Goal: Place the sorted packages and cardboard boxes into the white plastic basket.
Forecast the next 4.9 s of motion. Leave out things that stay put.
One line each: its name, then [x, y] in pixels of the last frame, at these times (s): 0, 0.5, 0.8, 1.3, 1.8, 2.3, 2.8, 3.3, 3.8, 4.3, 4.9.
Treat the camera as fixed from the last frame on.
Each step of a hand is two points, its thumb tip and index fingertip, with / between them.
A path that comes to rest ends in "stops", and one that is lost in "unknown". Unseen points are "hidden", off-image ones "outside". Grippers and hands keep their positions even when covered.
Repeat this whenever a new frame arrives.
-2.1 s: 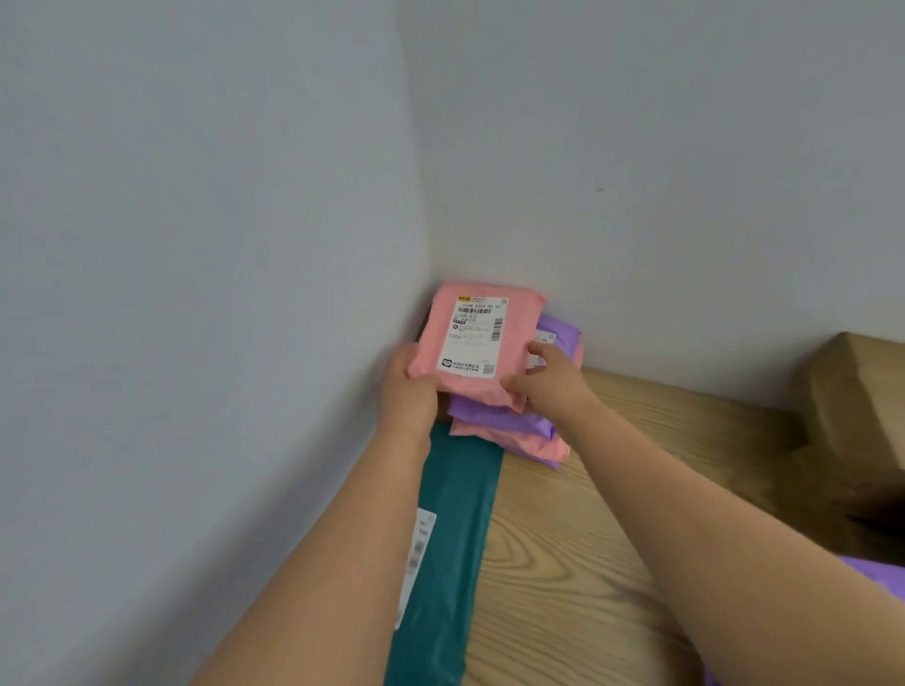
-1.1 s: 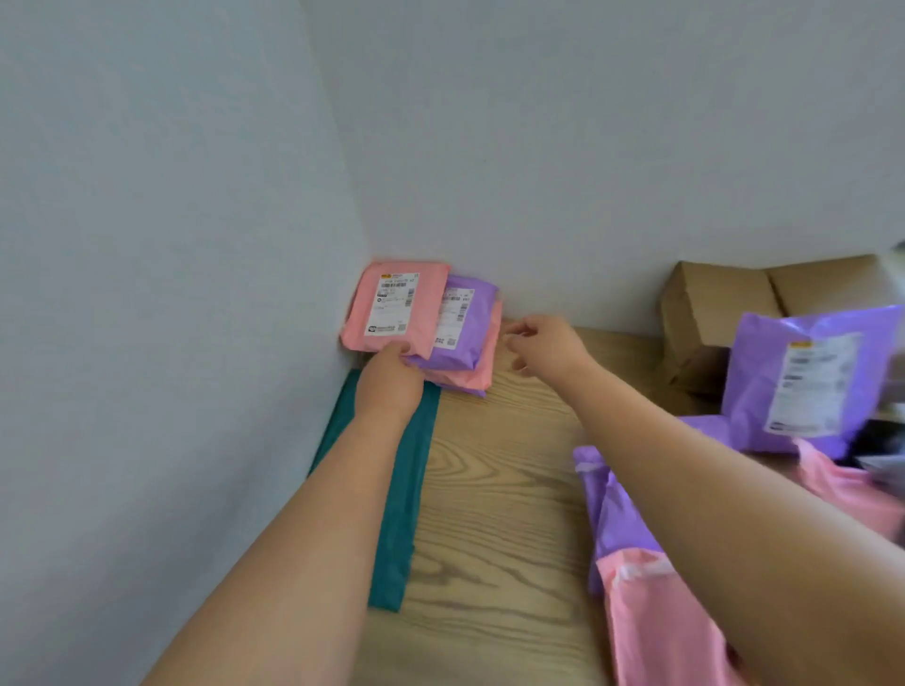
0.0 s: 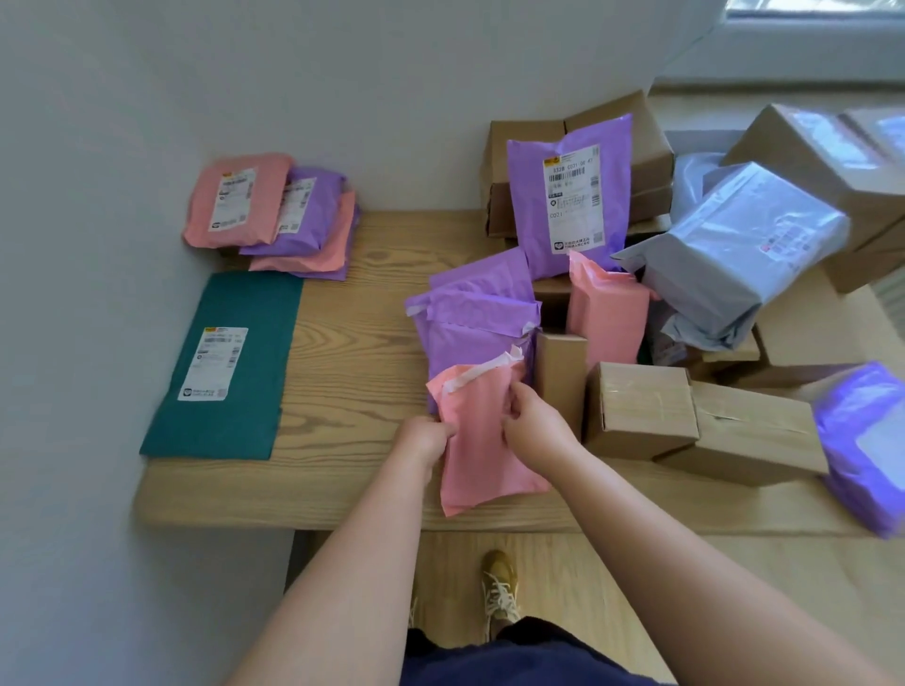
pink mailer with blue-marked label: [481, 436] [437, 378] [402, 319] [447, 301] [414, 347] [444, 349] [451, 341] [407, 323] [397, 292] [348, 263] [366, 266]
left hand: [452, 433]/[455, 430] [404, 362]/[410, 359] [355, 293]/[359, 288] [368, 305]/[364, 332] [392, 326]/[390, 316] [419, 324]/[416, 309] [373, 258]/[381, 264] [312, 267]/[325, 262] [384, 291]/[388, 285] [356, 269]/[343, 250] [350, 267]/[342, 260]
right hand: [511, 418]/[504, 396] [457, 392]/[469, 357] [422, 406]/[431, 318] [462, 335]/[449, 321] [473, 288]/[489, 279] [500, 259]/[494, 267] [505, 261]/[498, 271] [456, 311]/[448, 321] [467, 300]/[478, 316] [430, 305]/[424, 328] [459, 310]/[462, 281]

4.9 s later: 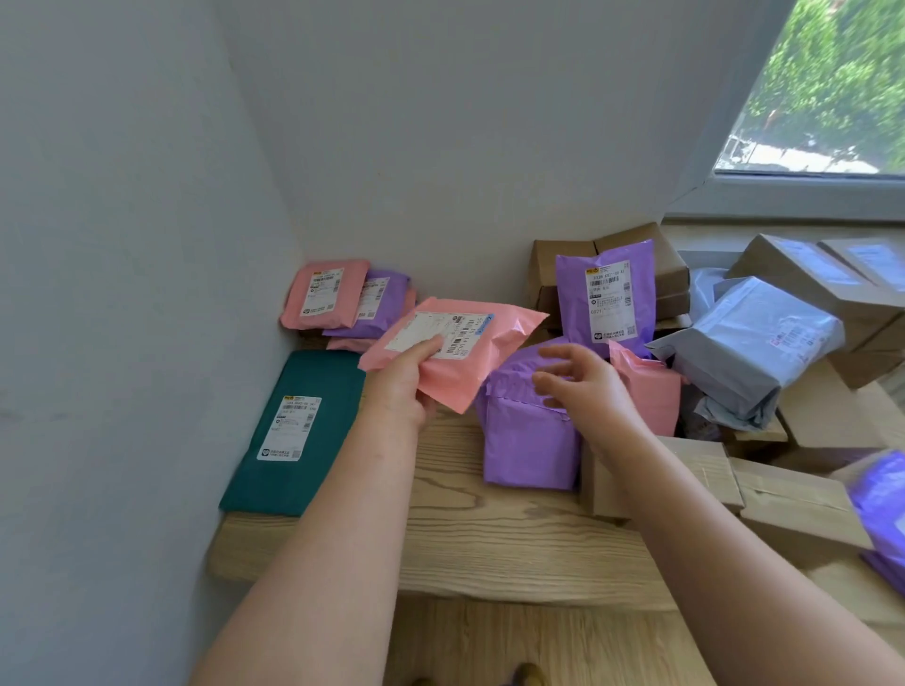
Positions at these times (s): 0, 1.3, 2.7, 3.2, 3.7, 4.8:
pink mailer with blue-marked label: [452, 344] [508, 398] [473, 331] [469, 329] [491, 370] [501, 375]
left hand: [450, 342]/[438, 338] [452, 301]/[450, 303] [482, 338]/[460, 326] [476, 333]/[462, 338] [504, 335]/[454, 296] [514, 353]/[510, 349]
right hand: [535, 378]/[536, 356] [560, 329]/[546, 332] [547, 341]/[553, 356] [508, 370]/[519, 363] [537, 347]/[531, 339] [549, 329]/[546, 333]

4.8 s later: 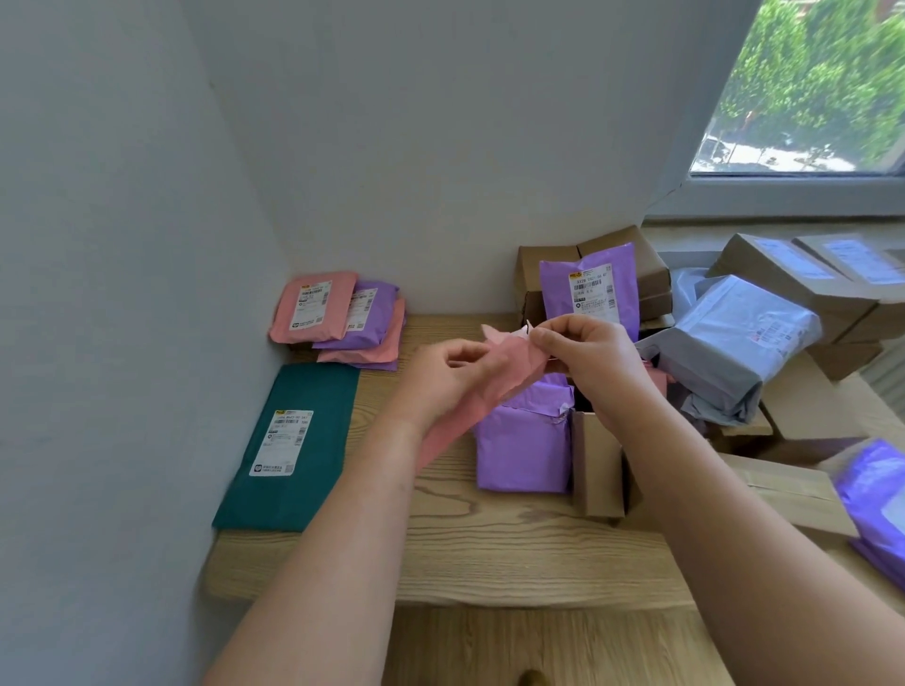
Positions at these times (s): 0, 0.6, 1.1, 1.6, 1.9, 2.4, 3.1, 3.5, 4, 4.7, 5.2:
pink mailer with blue-marked label: [488, 382] [492, 371] [499, 372] [509, 379] [587, 418] outside outside outside outside outside outside
left hand: [499, 359]/[496, 355] [480, 358]/[486, 350] [480, 369]/[490, 355] [471, 345]/[489, 343] [550, 368]/[567, 370] outside outside outside outside outside outside
right hand: [533, 335]/[529, 339] [536, 347]/[532, 351] [536, 366]/[537, 344] [536, 375]/[550, 351] [610, 428]/[614, 416] outside outside outside outside outside outside

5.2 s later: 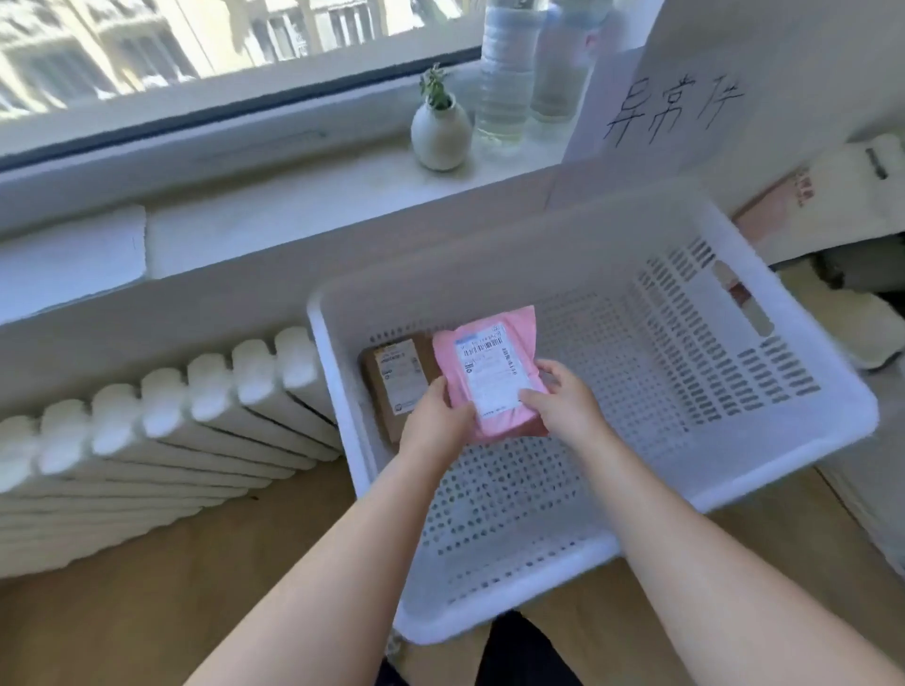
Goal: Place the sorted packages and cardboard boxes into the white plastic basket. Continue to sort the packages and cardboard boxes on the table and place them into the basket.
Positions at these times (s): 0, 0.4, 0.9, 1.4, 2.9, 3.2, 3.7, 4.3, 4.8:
pink mailer with blue-marked label: [492, 373] [473, 358] [472, 367] [475, 363] hidden hidden hidden hidden hidden
left hand: [470, 402]/[463, 384] [445, 415]/[442, 390] [426, 432]/[436, 380] [429, 418]/[428, 360] unknown
right hand: [524, 398]/[529, 367] [503, 368]/[491, 339] [481, 382]/[473, 350] [489, 373]/[484, 337] unknown

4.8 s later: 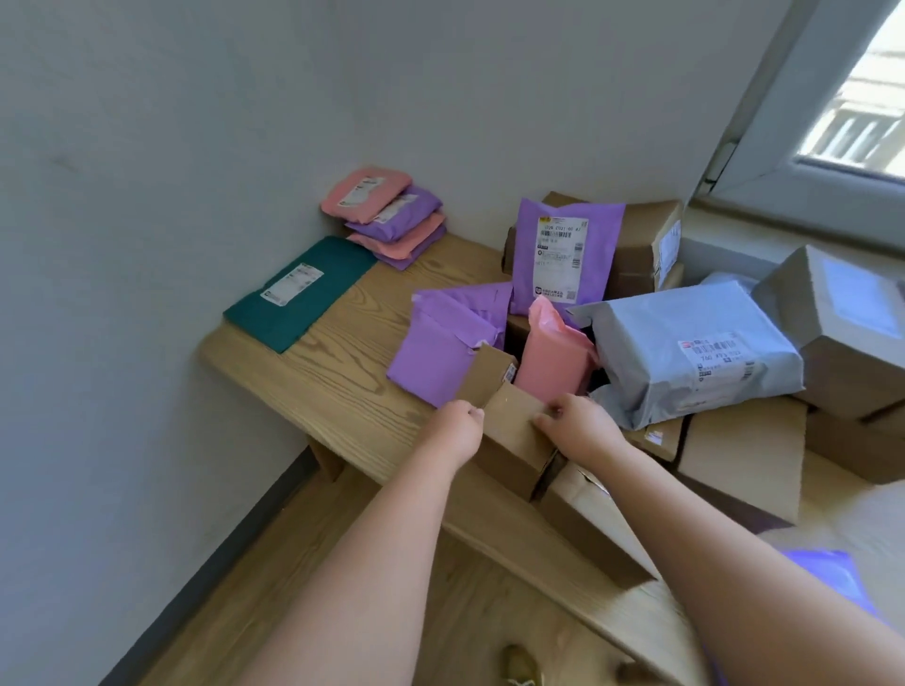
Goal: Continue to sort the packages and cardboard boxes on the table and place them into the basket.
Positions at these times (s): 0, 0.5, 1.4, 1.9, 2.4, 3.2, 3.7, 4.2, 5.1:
small taped cardboard box with label: [515, 437] [457, 476] [321, 378] [314, 372] [320, 374] [301, 364] [313, 375] [315, 372] [308, 342]
left hand: [476, 408]/[476, 417] [428, 422]/[423, 446] [277, 392]/[296, 392] [300, 363]/[305, 373] [304, 367]/[309, 373] [291, 357]/[292, 356] [303, 371]/[309, 369] [285, 350]/[298, 384] [297, 332]/[300, 336]
right hand: [536, 413]/[550, 411] [498, 428]/[505, 450] [325, 385]/[356, 366] [314, 380]/[338, 371] [323, 386]/[340, 378] [314, 359]/[318, 375] [314, 376]/[329, 372] [330, 383]/[333, 375] [309, 342]/[324, 350]

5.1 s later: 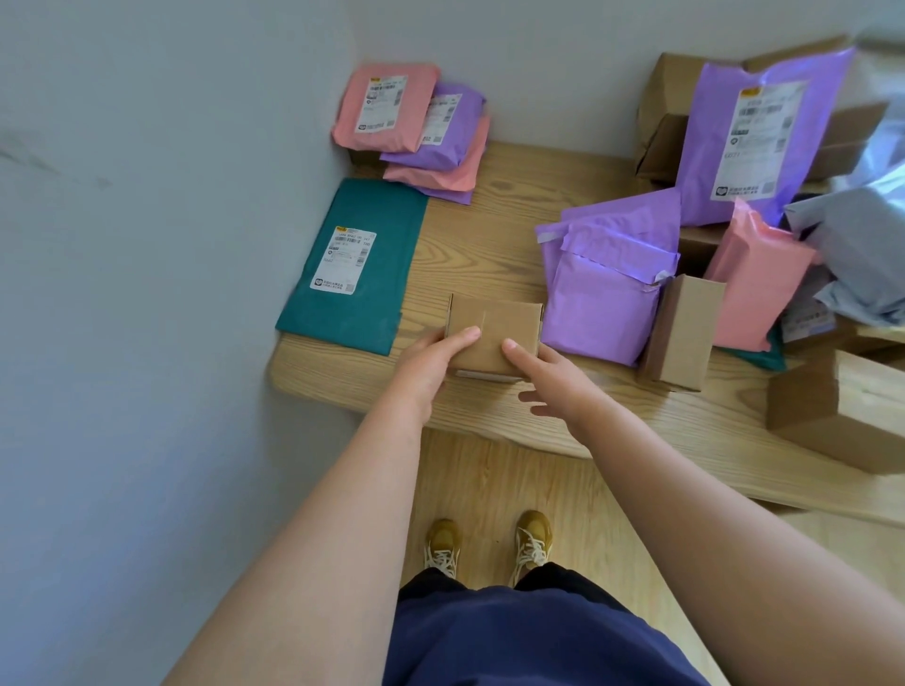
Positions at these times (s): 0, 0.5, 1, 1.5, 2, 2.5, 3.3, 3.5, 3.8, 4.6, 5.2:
small taped cardboard box with label: [493, 338] [476, 341] [483, 346] [479, 350] [483, 354] [481, 376] [483, 388] [482, 389] [482, 386] [497, 393] [496, 378]
left hand: [477, 330]/[467, 332] [433, 278]/[432, 327] [450, 339]/[443, 335] [451, 338]/[441, 335] [451, 376]/[442, 354] [460, 372]/[419, 365] [445, 376]/[448, 400] [438, 379]/[445, 401] [476, 367]/[462, 364] [493, 392]/[484, 387] [469, 311]/[471, 338]
right hand: [505, 339]/[505, 341] [491, 368]/[495, 342] [524, 349]/[510, 360] [514, 355]/[496, 364] [513, 369]/[516, 341] [527, 383]/[542, 347] [524, 388]/[513, 337] [512, 383]/[513, 346] [509, 373]/[516, 345] [507, 376]/[507, 357] [516, 365]/[521, 322]

